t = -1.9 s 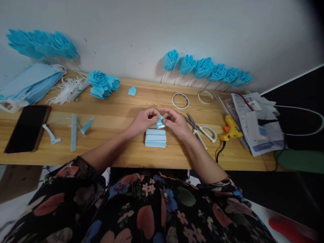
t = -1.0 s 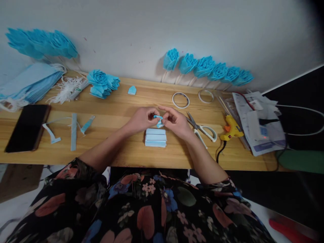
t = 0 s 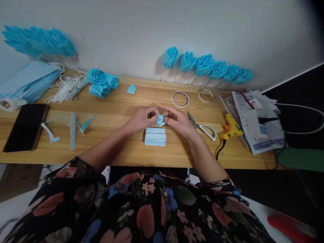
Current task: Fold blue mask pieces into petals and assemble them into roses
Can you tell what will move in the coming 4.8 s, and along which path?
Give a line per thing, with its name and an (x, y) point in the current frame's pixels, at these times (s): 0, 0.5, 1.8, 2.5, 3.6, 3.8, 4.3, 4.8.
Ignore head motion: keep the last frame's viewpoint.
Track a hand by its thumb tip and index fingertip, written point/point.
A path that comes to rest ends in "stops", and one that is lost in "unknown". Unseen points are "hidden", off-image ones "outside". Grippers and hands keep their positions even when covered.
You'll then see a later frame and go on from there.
folded blue mask petal: (160, 120) (160, 113) (160, 110) (161, 110) (152, 94) (152, 94) (139, 91) (138, 90)
left hand: (157, 118)/(157, 119) (162, 117)/(159, 117) (161, 116)/(159, 116) (158, 117)/(156, 119) (133, 92)/(135, 91) (128, 90)/(131, 88) (130, 96)/(134, 92) (132, 97)/(134, 91)
right hand: (162, 119)/(157, 108) (163, 115)/(160, 106) (162, 116)/(160, 105) (163, 116)/(161, 104) (159, 97)/(157, 93) (159, 99)/(154, 92) (141, 95)/(140, 93) (139, 94)/(139, 89)

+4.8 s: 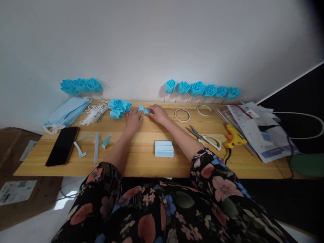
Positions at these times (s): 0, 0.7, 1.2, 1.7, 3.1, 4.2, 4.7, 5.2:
blue and white cut mask piece: (164, 148) (164, 148) (165, 132) (162, 125) (163, 124) (161, 124) (162, 123) (165, 123)
left hand: (141, 116)/(143, 111) (163, 125)/(166, 123) (162, 121)/(171, 125) (165, 125)/(163, 125) (159, 115)/(168, 128) (163, 125)/(165, 121) (165, 128)/(165, 120) (164, 127)/(164, 116)
right hand: (147, 113)/(147, 110) (174, 151)/(166, 148) (172, 133)/(171, 133) (168, 124)/(166, 122) (169, 126)/(167, 126) (169, 126)/(169, 127) (169, 126)/(169, 126) (166, 128)/(166, 116)

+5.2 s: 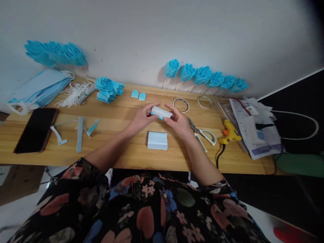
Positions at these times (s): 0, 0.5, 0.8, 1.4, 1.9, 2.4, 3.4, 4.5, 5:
left hand: (159, 117)/(161, 104) (161, 114)/(159, 119) (157, 110)/(156, 112) (158, 113)/(157, 117) (160, 113)/(157, 119) (160, 114)/(158, 119) (160, 113)/(156, 120) (161, 117)/(156, 120) (162, 117)/(159, 121)
right hand: (162, 118)/(163, 105) (161, 118)/(163, 105) (170, 114)/(169, 101) (164, 119)/(156, 118) (163, 117)/(163, 117) (165, 116)/(166, 107) (162, 118)/(161, 118) (163, 117)/(161, 109) (164, 117)/(162, 113)

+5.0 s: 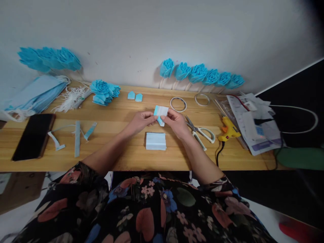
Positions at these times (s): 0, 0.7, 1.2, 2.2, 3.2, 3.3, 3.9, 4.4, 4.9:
blue and white cut mask piece: (160, 114) (161, 117) (159, 123) (159, 120) (163, 119) (163, 120) (158, 124) (156, 127) (156, 127)
thin white tape roll: (178, 104) (178, 104) (178, 104) (178, 104) (178, 104) (178, 104) (179, 105) (167, 113) (166, 120)
left hand: (159, 117)/(156, 121) (158, 116)/(156, 121) (158, 119)/(156, 123) (156, 115)/(156, 118) (158, 117)/(157, 121) (157, 117)/(155, 121) (153, 120)/(151, 124) (151, 105)/(158, 104) (157, 119)/(162, 120)
right hand: (160, 117)/(159, 113) (160, 116)/(159, 114) (161, 118)/(160, 116) (165, 112)/(158, 112) (160, 117)/(161, 120) (159, 118)/(161, 122) (180, 113)/(177, 110) (181, 110)/(178, 113) (175, 110)/(171, 110)

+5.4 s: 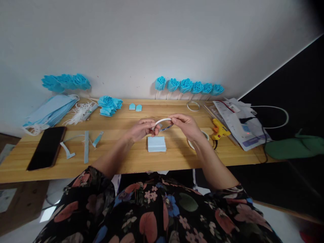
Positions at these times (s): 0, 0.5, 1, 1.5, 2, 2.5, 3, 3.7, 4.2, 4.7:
thin white tape roll: (163, 124) (161, 120) (161, 124) (158, 116) (158, 116) (156, 114) (158, 116) (162, 121) (162, 120) (160, 118)
white-handled scissors: (193, 136) (193, 136) (193, 136) (191, 132) (192, 132) (181, 133) (168, 136) (165, 131) (167, 130) (164, 132)
left hand: (157, 124)/(158, 130) (152, 119)/(151, 126) (157, 123)/(160, 127) (154, 118)/(157, 121) (152, 115)/(154, 120) (151, 114)/(154, 120) (153, 117)/(158, 122) (155, 124)/(161, 128) (156, 125)/(161, 130) (156, 120)/(158, 125)
right hand: (171, 119)/(167, 118) (172, 116)/(166, 117) (169, 120)/(165, 123) (194, 136)/(191, 130) (193, 137)/(193, 130) (190, 140)/(177, 134) (179, 144)/(163, 139) (172, 136)/(158, 133) (172, 133)/(159, 132) (169, 138)/(156, 136)

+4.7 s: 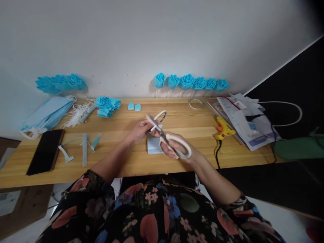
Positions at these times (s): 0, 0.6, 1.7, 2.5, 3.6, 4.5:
thin white tape roll: (159, 119) (159, 119) (162, 122) (157, 119) (159, 118) (181, 114)
white-handled scissors: (163, 135) (171, 137) (163, 141) (169, 140) (166, 145) (199, 131)
left hand: (155, 121)/(158, 126) (154, 119)/(157, 130) (159, 126)/(161, 130) (150, 117)/(148, 132) (156, 123)/(157, 127) (177, 118)/(176, 121)
right hand: (168, 142)/(155, 139) (181, 143)/(165, 140) (169, 149)/(157, 145) (177, 144)/(163, 143) (173, 152)/(160, 147) (204, 135)/(198, 139)

